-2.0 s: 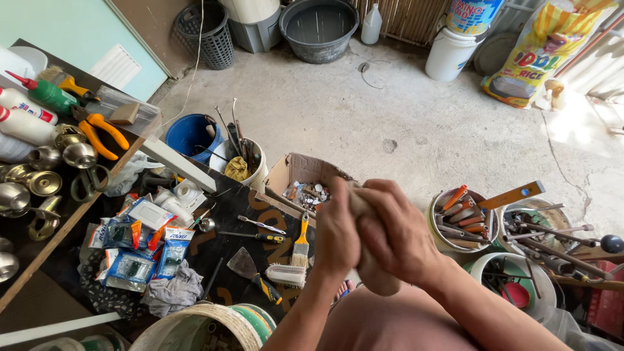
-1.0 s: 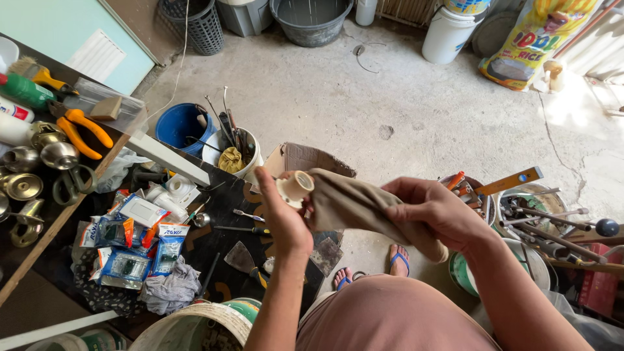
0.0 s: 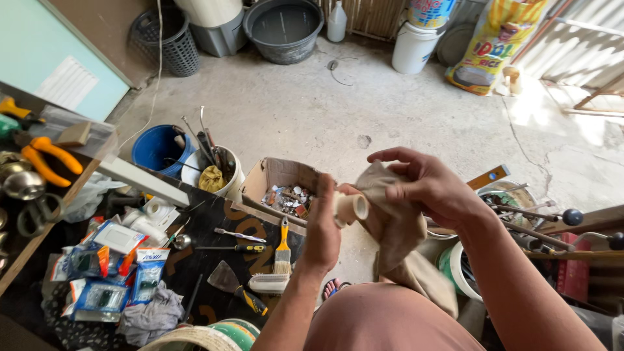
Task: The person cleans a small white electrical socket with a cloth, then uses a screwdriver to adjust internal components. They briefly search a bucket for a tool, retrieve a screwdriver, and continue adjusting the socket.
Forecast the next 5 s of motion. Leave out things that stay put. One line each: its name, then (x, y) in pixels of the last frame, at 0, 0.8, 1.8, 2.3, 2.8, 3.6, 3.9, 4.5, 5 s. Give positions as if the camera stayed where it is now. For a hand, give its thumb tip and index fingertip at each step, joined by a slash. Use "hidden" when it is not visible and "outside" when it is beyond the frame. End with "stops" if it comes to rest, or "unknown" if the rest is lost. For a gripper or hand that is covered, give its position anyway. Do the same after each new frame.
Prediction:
small white light socket: (348, 208) (322, 192) hidden hidden hidden hidden hidden hidden hidden
beige cloth: (395, 224) (392, 213) (345, 179) (366, 248) (355, 223) (365, 246) (365, 226) (365, 253) (400, 179)
left hand: (323, 180)/(366, 205) (300, 176)/(329, 189) (331, 183)/(345, 165) (355, 206)/(337, 180) (336, 192)/(349, 208) (348, 195)/(335, 204) (341, 181)/(357, 220) (354, 207)/(337, 207) (355, 197)/(359, 216)
right hand: (390, 192)/(375, 163) (417, 191)/(407, 190) (345, 187)/(353, 186) (349, 184)/(348, 201) (353, 184)/(363, 207) (351, 185)/(350, 202) (360, 191)/(366, 195) (356, 198)/(355, 209) (363, 192)/(366, 194)

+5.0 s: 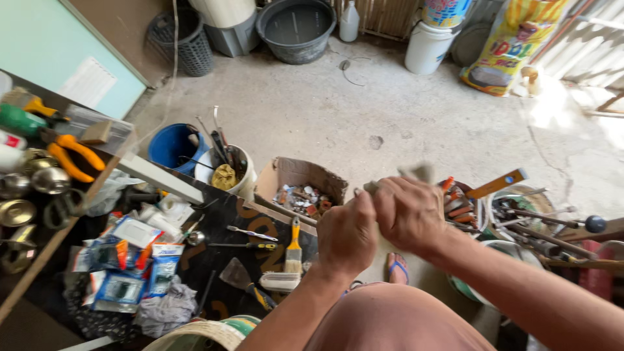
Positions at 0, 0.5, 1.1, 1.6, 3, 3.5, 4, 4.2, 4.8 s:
small white light socket: hidden (342, 198) (360, 191) (391, 174) (352, 215) (354, 207) (364, 190) (362, 200) (354, 200)
beige cloth: (409, 178) (370, 229) (366, 228) (363, 216) (330, 218) (336, 223) (323, 226) (345, 223) (357, 223)
left hand: (365, 196)/(368, 215) (319, 196)/(354, 183) (332, 188)/(374, 205) (352, 207)/(342, 195) (339, 198)/(335, 211) (337, 207)/(338, 208) (311, 200)/(318, 213) (328, 208)/(345, 208) (352, 216)/(357, 198)
right hand: (372, 191)/(375, 194) (366, 188)/(361, 200) (362, 202)/(351, 185) (401, 175)/(394, 156) (355, 223)/(352, 195) (357, 214)/(351, 189) (379, 192)/(362, 172) (368, 208)/(364, 184) (365, 220)/(360, 194)

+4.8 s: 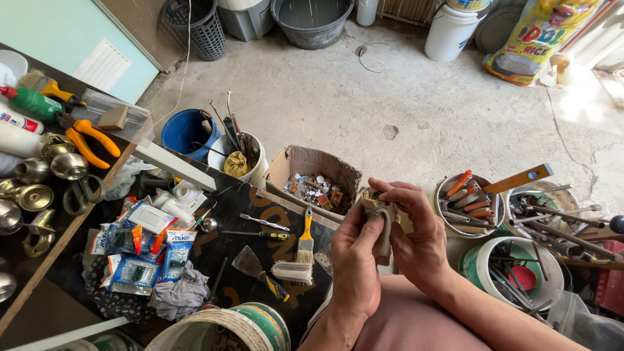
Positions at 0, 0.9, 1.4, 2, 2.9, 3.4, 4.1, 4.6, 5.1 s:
small white light socket: (377, 200) (363, 198) (372, 204) (369, 217) (373, 203) (372, 205) (379, 206) (373, 197) (373, 216)
beige cloth: (379, 224) (369, 217) (362, 218) (358, 197) (360, 202) (364, 199) (366, 205) (364, 197) (364, 213)
left hand: (374, 217)/(380, 198) (346, 208)/(366, 196) (372, 220)/(359, 191) (350, 196)/(359, 190) (371, 211)/(362, 192) (361, 200)/(366, 195) (372, 217)/(368, 198) (363, 209)/(369, 189) (357, 210)/(367, 198)
right hand: (388, 221)/(385, 195) (381, 235)/(379, 187) (393, 198)/(369, 206) (372, 211)/(363, 185) (390, 199)/(365, 209) (384, 209)/(364, 204) (397, 199)/(375, 209) (384, 214)/(375, 189) (384, 224)/(375, 200)

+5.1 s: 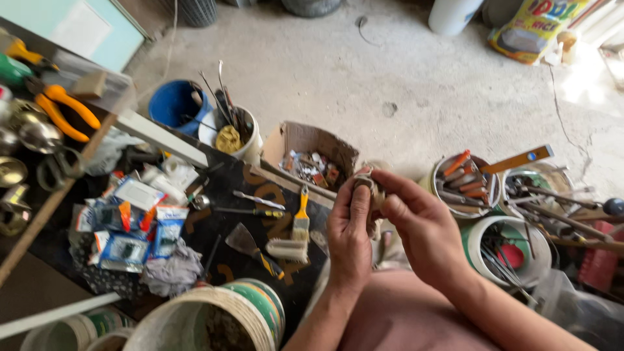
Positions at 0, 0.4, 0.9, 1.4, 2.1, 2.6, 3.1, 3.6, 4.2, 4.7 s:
small white light socket: (375, 193) (370, 201) (429, 180) (445, 189) (448, 196) (461, 179) (471, 185) (472, 187) (484, 196) (479, 196)
beige cloth: (367, 190) (357, 189) (398, 156) (444, 180) (455, 208) (456, 208) (465, 200) (461, 214) (463, 212) (466, 210)
left hand: (360, 186)/(369, 174) (348, 185)/(356, 184) (417, 194)/(408, 164) (425, 186)/(426, 165) (443, 193)/(438, 171) (456, 202)/(447, 188) (478, 202)/(463, 188) (453, 205)/(459, 202) (455, 189)/(462, 176) (455, 193)/(460, 174)
right hand: (387, 201)/(377, 176) (385, 191)/(362, 183) (445, 159)/(425, 172) (455, 174)/(438, 185) (461, 202)/(432, 187) (471, 186)/(456, 169) (480, 197)/(465, 176) (476, 198)/(471, 175) (484, 214)/(483, 182) (482, 213)/(482, 183)

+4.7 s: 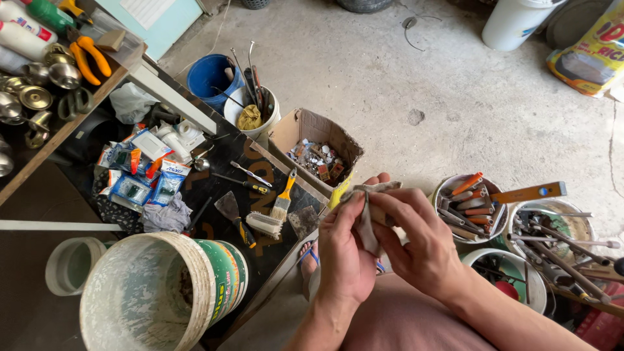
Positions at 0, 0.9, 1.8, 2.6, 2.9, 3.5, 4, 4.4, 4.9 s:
small white light socket: (382, 207) (382, 206) (389, 192) (382, 193) (375, 203) (387, 193) (386, 199) (391, 198) (381, 191)
beige cloth: (366, 217) (377, 231) (373, 215) (365, 202) (384, 244) (357, 195) (373, 209) stops
left hand: (356, 198)/(373, 181) (374, 224)/(374, 189) (372, 221)/(381, 193) (366, 205)/(372, 196) (348, 194)/(365, 204) (354, 204)/(348, 181) (372, 208)/(376, 199) (376, 212)/(383, 202) (358, 200)/(366, 201)
right hand: (379, 224)/(375, 192) (386, 212)/(376, 195) (406, 186)/(383, 186) (394, 202)/(391, 189) (383, 213)/(388, 190) (405, 194)/(393, 181) (401, 196)/(386, 186) (403, 196)/(393, 184) (396, 206)/(405, 170)

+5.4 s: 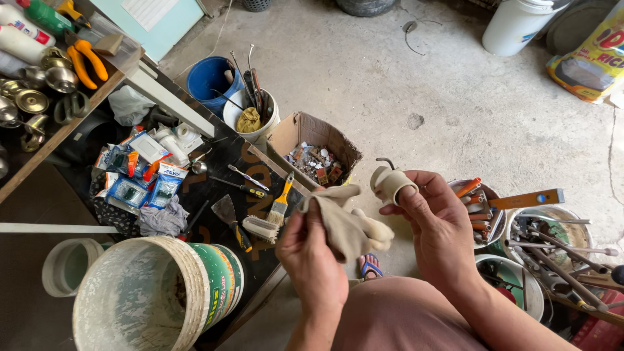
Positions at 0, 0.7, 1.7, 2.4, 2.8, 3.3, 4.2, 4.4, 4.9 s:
small white light socket: (392, 185) (364, 217) (369, 218) (371, 213) (377, 205) (372, 198) (360, 211) (379, 193) (379, 189)
beige cloth: (346, 222) (346, 213) (351, 231) (352, 221) (359, 216) (362, 220) (344, 216) (364, 214) (342, 213)
left hand: (311, 205)/(321, 196) (342, 201)/(348, 206) (348, 213)/(356, 218) (350, 214)/(360, 214) (359, 217)/(366, 202) (350, 210)/(354, 196) (331, 190)/(340, 199) (364, 208)/(360, 196) (313, 198)/(331, 189)
right hand: (408, 190)/(397, 180) (369, 225)/(366, 203) (366, 235)/(363, 203) (376, 219)/(370, 199) (387, 207)/(379, 193) (391, 191)/(375, 195) (378, 205)/(370, 211) (400, 183)/(388, 191) (395, 197)/(386, 174)

